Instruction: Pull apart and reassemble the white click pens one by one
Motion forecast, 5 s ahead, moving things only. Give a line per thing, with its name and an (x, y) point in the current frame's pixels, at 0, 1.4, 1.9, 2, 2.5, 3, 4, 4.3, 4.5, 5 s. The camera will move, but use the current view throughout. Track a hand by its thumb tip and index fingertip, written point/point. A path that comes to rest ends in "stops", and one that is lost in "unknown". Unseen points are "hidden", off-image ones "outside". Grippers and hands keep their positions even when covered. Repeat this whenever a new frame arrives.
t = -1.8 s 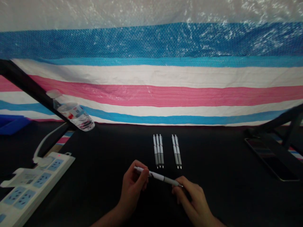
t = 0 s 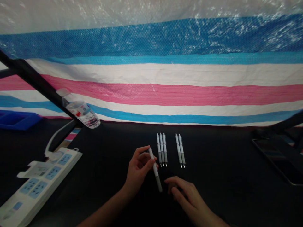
white click pen with grey grip: (155, 169) (157, 152) stops
white click pen with grey grip: (179, 151) (179, 151) (179, 151) (179, 151) (180, 154) (188, 171) (167, 182) (168, 184) (168, 185) (166, 184)
left hand: (155, 159)/(150, 148) (156, 149)/(154, 141) (160, 182)/(163, 175) (160, 185)/(164, 178) (159, 183)/(163, 177) (158, 181)/(161, 173) (154, 180)/(153, 187) (154, 181)/(154, 188) (153, 181)/(153, 188) (153, 176)/(152, 185)
right hand: (170, 187)/(164, 185) (175, 180)/(168, 178) (179, 171)/(172, 168) (178, 171)/(171, 169) (178, 172)/(172, 171) (196, 175)/(200, 176) (179, 179)/(175, 181) (186, 186)/(180, 183) (186, 188)/(180, 185) (186, 188)/(178, 183)

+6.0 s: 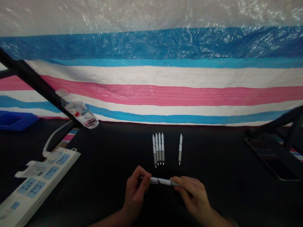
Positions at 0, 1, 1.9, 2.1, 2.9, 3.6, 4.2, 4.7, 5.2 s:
white click pen with grey grip: (161, 181) (162, 179) (161, 175) (160, 171) (162, 174) (162, 178) (161, 178) (159, 172) (152, 170)
left hand: (149, 174)/(148, 183) (145, 171)/(145, 178) (143, 168)/(144, 177) (140, 164)/(139, 172) (146, 167)/(146, 176) (146, 169)/(146, 178) (147, 168)/(147, 175) (156, 170)/(154, 168) (153, 161)/(148, 147)
right hand: (176, 185)/(169, 182) (180, 173)/(181, 189) (178, 174)/(177, 180) (185, 172)/(184, 174) (180, 177)/(179, 177) (178, 180)/(177, 192) (176, 182)/(180, 199) (171, 184)/(172, 200) (169, 191)/(163, 188)

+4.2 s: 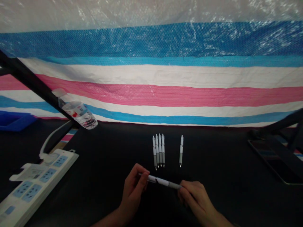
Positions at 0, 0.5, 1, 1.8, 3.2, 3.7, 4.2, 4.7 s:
white click pen with grey grip: (162, 182) (159, 176) (152, 173) (153, 174) (152, 151) stops
white click pen with grey grip: (181, 151) (181, 151) (181, 151) (181, 151) (181, 151) (188, 175) (168, 182) (165, 183)
left hand: (147, 171)/(147, 178) (156, 174)/(154, 171) (153, 164)/(148, 149) (154, 163)/(148, 151) (154, 172)/(157, 165) (155, 182)/(158, 172) (157, 186)/(158, 180) (157, 180)/(154, 184)
right hand: (177, 187)/(181, 203) (172, 188)/(173, 205) (170, 195)/(164, 192) (170, 199)/(164, 197) (186, 171)/(174, 162) (192, 185)/(190, 184) (185, 176)/(186, 182) (176, 185)/(173, 189)

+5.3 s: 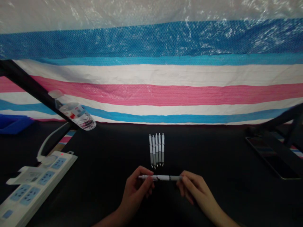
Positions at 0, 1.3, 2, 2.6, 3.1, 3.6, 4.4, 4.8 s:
white click pen with grey grip: (162, 178) (162, 174) (159, 170) (162, 181) (160, 180) (159, 179) (154, 176) (150, 171)
left hand: (152, 176)/(152, 178) (148, 169)/(147, 174) (143, 165)/(142, 168) (156, 178)/(150, 180) (153, 175)/(149, 178) (153, 175)/(149, 178) (155, 175)/(157, 171) (153, 166)/(143, 146)
right hand: (179, 175)/(177, 187) (184, 179)/(185, 180) (188, 176)/(188, 176) (180, 181)/(180, 196) (177, 182)/(175, 191) (176, 183)/(175, 188) (168, 194)/(162, 191) (171, 193)/(161, 180)

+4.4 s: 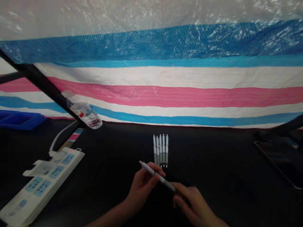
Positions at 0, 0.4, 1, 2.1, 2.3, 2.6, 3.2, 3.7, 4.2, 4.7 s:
white click pen with grey grip: (158, 153) (158, 153) (158, 153) (158, 153) (158, 153) (158, 153) (158, 152) (161, 152) (166, 150) (168, 151)
white click pen with grey grip: (155, 151) (155, 151) (155, 151) (155, 151) (155, 151) (155, 151) (156, 152) (158, 151) (163, 150) (165, 151)
white click pen with grey grip: (159, 177) (155, 171) (154, 172) (153, 172) (153, 168) (151, 152) (153, 152) (155, 151) (161, 150) (162, 151)
white click pen with grey grip: (161, 151) (161, 151) (161, 151) (161, 151) (161, 151) (161, 151) (161, 151) (163, 151) (169, 150) (171, 151)
white click pen with grey grip: (164, 151) (164, 151) (164, 151) (164, 151) (164, 151) (164, 151) (164, 151) (166, 151) (172, 151) (174, 151)
white click pen with grey grip: (167, 151) (167, 151) (167, 151) (167, 151) (167, 151) (167, 151) (167, 151) (169, 151) (175, 151) (177, 151)
left hand: (160, 175)/(161, 172) (157, 166)/(148, 146) (156, 165)/(150, 147) (156, 165)/(149, 150) (156, 162)/(149, 145) (154, 149)/(150, 133) (154, 170)/(160, 150) (159, 168)/(163, 155) (160, 172)/(166, 157) (159, 173)/(168, 160)
right hand: (172, 195)/(166, 192) (174, 195)/(164, 181) (173, 194)/(165, 182) (174, 194)/(164, 184) (173, 193)/(165, 184) (174, 191)/(165, 182) (182, 176)/(175, 169) (181, 175)/(174, 166) (182, 173)/(176, 162) (183, 172)/(176, 161)

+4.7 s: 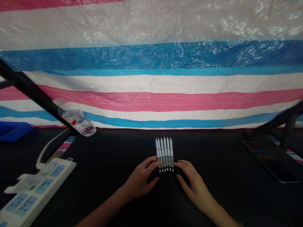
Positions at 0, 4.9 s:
left hand: (156, 178)/(164, 164) (151, 168)/(156, 167)
right hand: (179, 175)/(172, 165) (259, 183)/(270, 172)

